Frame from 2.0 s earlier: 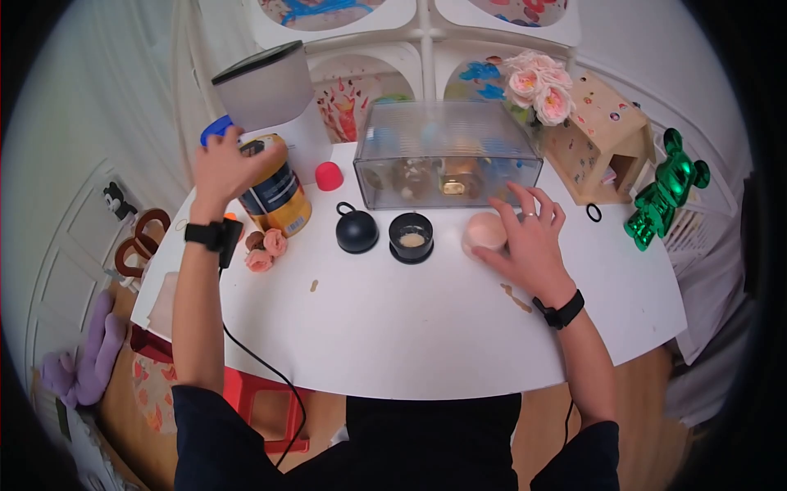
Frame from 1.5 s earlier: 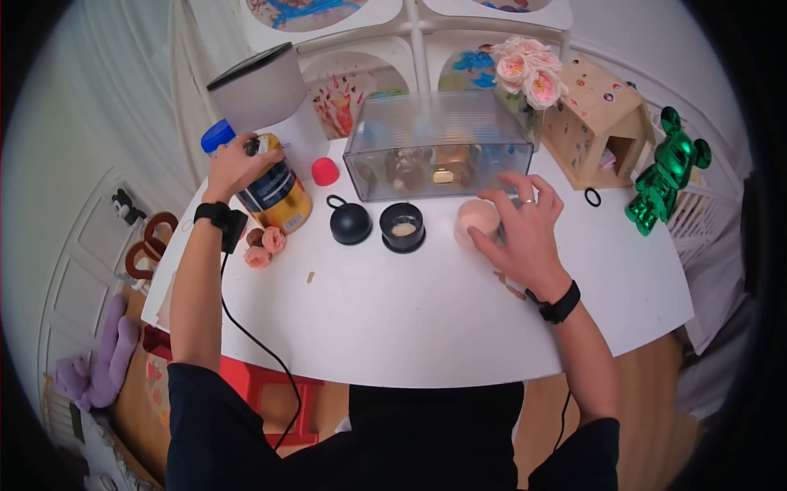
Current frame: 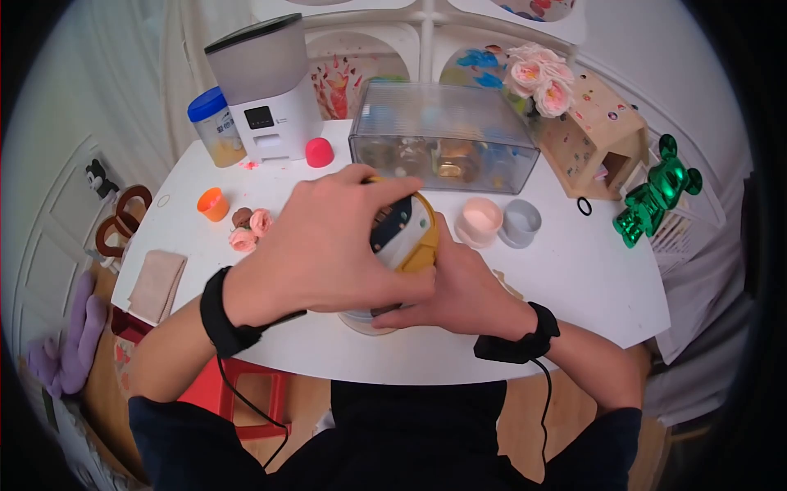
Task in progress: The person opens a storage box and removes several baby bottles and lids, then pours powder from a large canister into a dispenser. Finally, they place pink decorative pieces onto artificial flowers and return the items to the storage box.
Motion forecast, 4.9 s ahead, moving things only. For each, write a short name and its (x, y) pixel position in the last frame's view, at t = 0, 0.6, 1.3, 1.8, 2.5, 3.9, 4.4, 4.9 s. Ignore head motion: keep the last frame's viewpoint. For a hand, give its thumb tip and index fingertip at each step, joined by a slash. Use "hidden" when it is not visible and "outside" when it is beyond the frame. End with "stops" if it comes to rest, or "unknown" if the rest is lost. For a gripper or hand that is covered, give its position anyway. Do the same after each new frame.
gold powder canister: (381, 268) (360, 249) (326, 267) stops
gold canister lid: (396, 233) (264, 163) (210, 198) stops
black dispenser cup: (409, 213) (409, 213) (404, 215) (426, 176) (345, 204) (309, 234) (303, 230) (301, 231)
left hand: (415, 274)/(411, 186) (228, 99)/(313, 111) (155, 152)/(233, 132) (150, 164)/(218, 146) (164, 148)/(247, 142) (156, 159)/(225, 138) stops
right hand: (380, 321)/(407, 221) (383, 318)/(391, 211) (409, 238)/(427, 193) (425, 208)/(430, 147) (388, 203)/(336, 174) (327, 243)/(291, 209) (317, 241)/(294, 209) (316, 238)/(306, 206)

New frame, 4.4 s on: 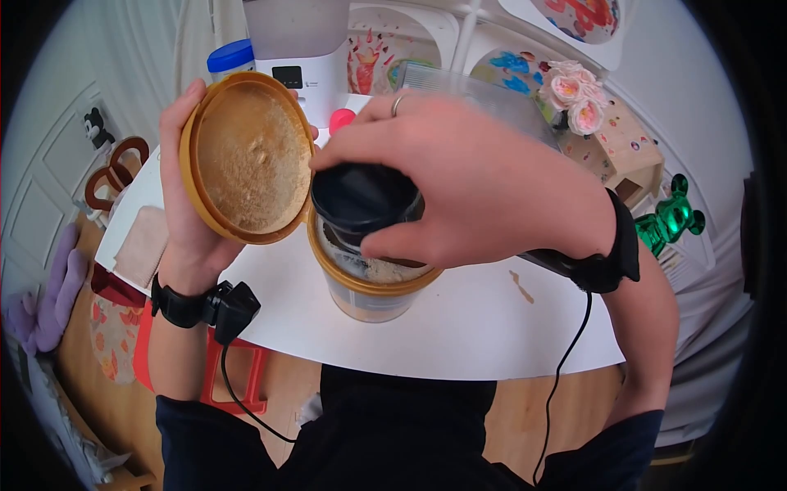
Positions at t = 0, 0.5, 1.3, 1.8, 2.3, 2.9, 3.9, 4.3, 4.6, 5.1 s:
gold powder canister: (371, 270) (371, 270) (371, 270) (424, 250) (316, 225) (303, 155) (297, 142) stops
gold canister lid: (247, 157) (248, 156) (267, 152) (431, 218) (308, 187) (299, 110) (290, 106) stops
black dispenser cup: (366, 204) (362, 205) (517, 146) (523, 188) (503, 214) (468, 222) (453, 202) (446, 221) (451, 205) (470, 199)
left hand: (185, 88)/(277, 83) (185, 86)/(281, 83) (221, 68)/(284, 79) (442, 246)/(422, 177) (334, 189)/(325, 137) (332, 102)/(310, 84) (457, 226)/(444, 176) (449, 246)/(435, 199) (455, 225)/(433, 184) (481, 217)/(459, 178)
right hand: (380, 218)/(355, 179) (379, 215)/(370, 178) (522, 186)/(530, 112) (508, 217)/(546, 187) (487, 243)/(526, 186) (457, 248)/(493, 202) (501, 233)/(523, 189) (500, 240)/(522, 208) (495, 243)/(517, 201) (474, 251)/(500, 197)

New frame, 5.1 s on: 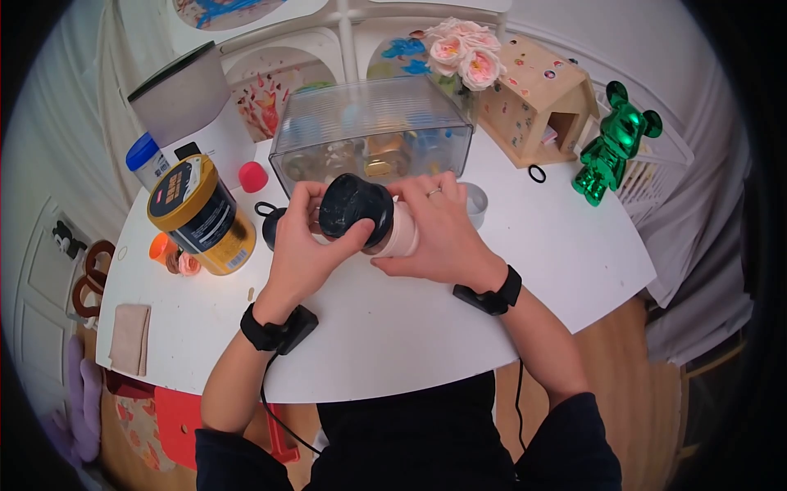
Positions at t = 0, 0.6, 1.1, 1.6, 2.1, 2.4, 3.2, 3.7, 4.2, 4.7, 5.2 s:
black dispenser cup: (355, 211) (349, 240) (348, 234) (342, 248) stops
pink dispenser cup: (396, 230) (404, 218) (403, 229) (403, 229) (403, 220) (397, 207) (378, 237) (371, 227) (373, 226) (364, 223) (368, 228)
grey dispenser cup: (473, 204) (473, 204) (473, 204) (462, 194) (431, 182) (456, 161) (414, 198) (411, 198) (413, 206) (406, 199) (407, 206)
left hand: (367, 226)/(338, 195) (360, 260)/(330, 227) (356, 254)/(325, 210) (393, 258)/(371, 210) (407, 243)/(383, 201) (411, 233)/(384, 178) (402, 255)/(389, 201) (392, 261)/(373, 188) (385, 251)/(376, 185) (384, 246)/(367, 182) (389, 254)/(370, 188)
right hand: (384, 260)/(389, 195) (402, 245)/(416, 197) (440, 212)/(461, 155) (458, 217)/(469, 177) (422, 199)/(436, 160) (454, 161)/(457, 139) (420, 217)/(412, 160) (412, 217)/(415, 168) (402, 209)/(416, 171) (400, 232)/(413, 174) (410, 235)/(415, 148)

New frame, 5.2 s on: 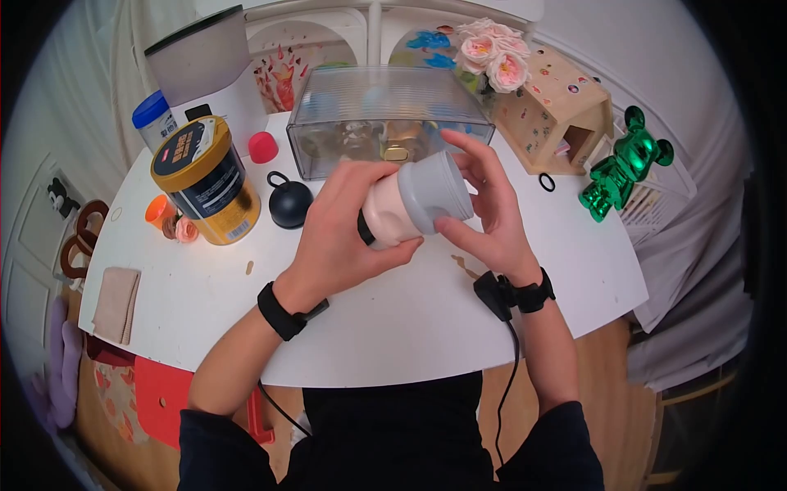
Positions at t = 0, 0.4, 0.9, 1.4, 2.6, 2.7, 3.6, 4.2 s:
pink dispenser cup: (390, 211) (388, 209) (380, 211) (384, 213) (383, 213) (384, 212) (437, 211) (422, 215)
grey dispenser cup: (434, 193) (433, 193) (427, 195) (429, 197) (431, 194) (433, 195) (449, 181) (432, 193)
left hand: (406, 240)/(399, 170) (404, 239)/(398, 170) (403, 236)/(395, 170) (406, 239)/(397, 173) (413, 243)/(384, 154) (417, 244)/(383, 151) (377, 235)/(340, 161) (370, 245)/(338, 210)
right hand: (433, 223)/(447, 137) (434, 228)/(437, 145) (418, 231)/(440, 170) (413, 226)/(447, 161) (425, 237)/(450, 163) (422, 234)/(451, 158) (420, 195)/(453, 163) (417, 224)/(441, 178)

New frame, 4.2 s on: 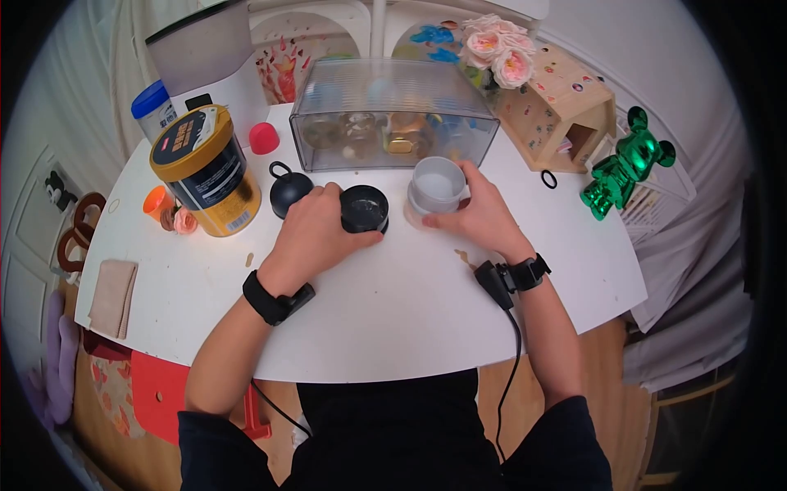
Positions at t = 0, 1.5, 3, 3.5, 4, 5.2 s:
black dispenser cup: (364, 210) (382, 219) (387, 225) (389, 226) (390, 230) (382, 240)
pink dispenser cup: (425, 209) (403, 197) (397, 205) (397, 208) (399, 215) (410, 216)
grey dispenser cup: (437, 187) (433, 156) (422, 164) (421, 165) (427, 173) (443, 179)
left hand: (373, 238)/(340, 202) (413, 240)/(387, 182) (411, 245)/(377, 188) (414, 243)/(378, 185) (419, 253)/(384, 192) (423, 256)/(393, 189)
right hand: (421, 217)/(445, 171) (420, 217)/(438, 145) (416, 221)/(440, 154) (413, 226)/(438, 155) (403, 240)/(414, 159) (409, 244)/(419, 168)

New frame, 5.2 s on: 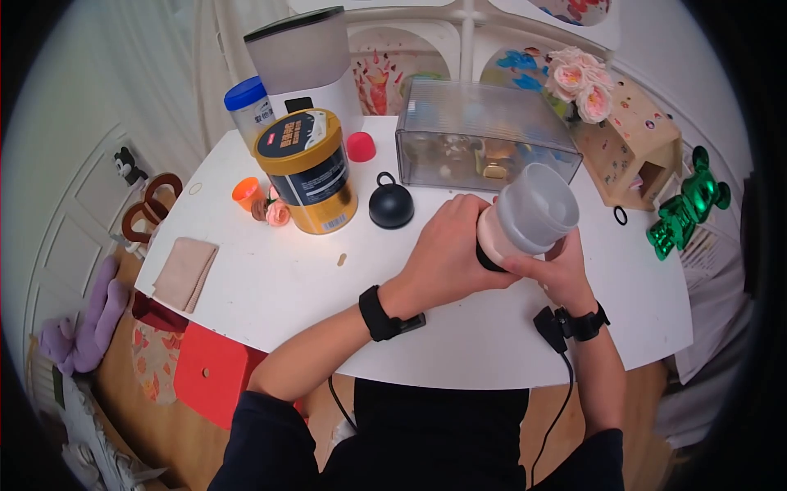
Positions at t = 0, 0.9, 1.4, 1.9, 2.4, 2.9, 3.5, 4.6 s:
black dispenser cup: (492, 255) hidden hidden hidden hidden hidden (548, 254) (548, 264)
pink dispenser cup: (504, 238) (533, 236) (531, 240) (527, 240) (529, 240) (526, 240) (533, 250) (530, 262)
grey dispenser cup: (536, 207) (513, 209) (507, 216) (505, 217) (502, 218) (505, 227) (507, 239) (504, 254)
black domed lid with loop: (390, 205) (406, 223) (419, 226) (414, 224) (456, 196) (474, 208) (480, 223) (471, 239)
left hand: (510, 276)/(491, 211) (401, 230)/(402, 191) (414, 217)/(404, 186) (420, 257)/(417, 213) (474, 225)/(465, 168) (492, 246)/(478, 177) (474, 274)/(495, 193) (460, 279)/(486, 208)
right hand: (502, 263)/(515, 195) (509, 253)/(527, 194) (507, 258)/(523, 199) (505, 263)/(522, 200) (509, 260)/(519, 204) (513, 262)/(516, 203) (519, 277)/(507, 218) (520, 289)/(497, 239)

